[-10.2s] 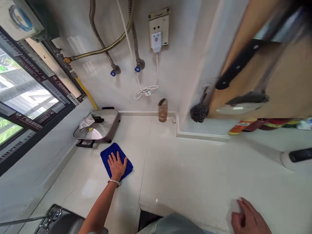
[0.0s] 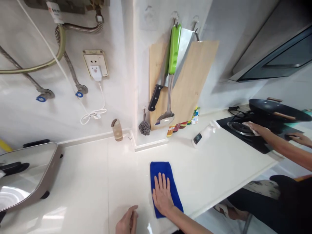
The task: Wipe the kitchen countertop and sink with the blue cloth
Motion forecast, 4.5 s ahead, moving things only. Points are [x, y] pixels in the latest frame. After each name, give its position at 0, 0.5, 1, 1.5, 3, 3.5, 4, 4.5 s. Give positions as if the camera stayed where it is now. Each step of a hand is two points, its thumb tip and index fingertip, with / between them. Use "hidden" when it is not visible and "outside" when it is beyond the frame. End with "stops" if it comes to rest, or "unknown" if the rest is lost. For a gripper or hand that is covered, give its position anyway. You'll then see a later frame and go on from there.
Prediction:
blue cleaning cloth: [165, 189] [141, 191] [141, 190] [141, 189] [104, 167] [105, 153] [107, 163] [130, 186]
left hand: [135, 215]/[137, 209] [133, 199]/[136, 193] [148, 182]/[144, 171] [147, 185]/[145, 174] [114, 162]/[111, 154] [115, 149]/[112, 143] [118, 160]/[115, 152] [143, 185]/[139, 171]
right hand: [154, 191]/[155, 177] [157, 187]/[153, 177] [193, 189]/[191, 180] [196, 187]/[192, 179] unknown

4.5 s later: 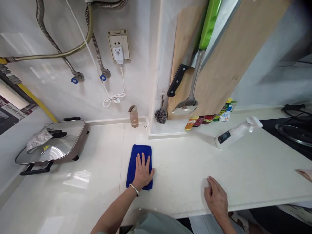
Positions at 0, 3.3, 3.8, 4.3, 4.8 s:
blue cleaning cloth: [140, 167] [116, 148] [162, 168] [160, 178] [103, 214]
left hand: [152, 169]/[149, 156] [127, 147]/[122, 139] [176, 178]/[173, 160] [171, 186]/[174, 173] [114, 212]/[115, 197]

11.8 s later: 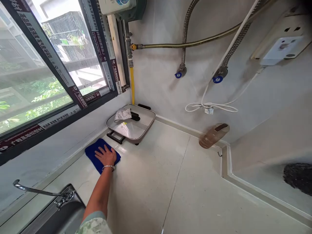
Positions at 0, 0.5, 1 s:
blue cleaning cloth: [102, 155] [124, 159] [180, 188]
left hand: [111, 149]/[104, 146] [134, 156]/[129, 149] [189, 194]/[190, 179]

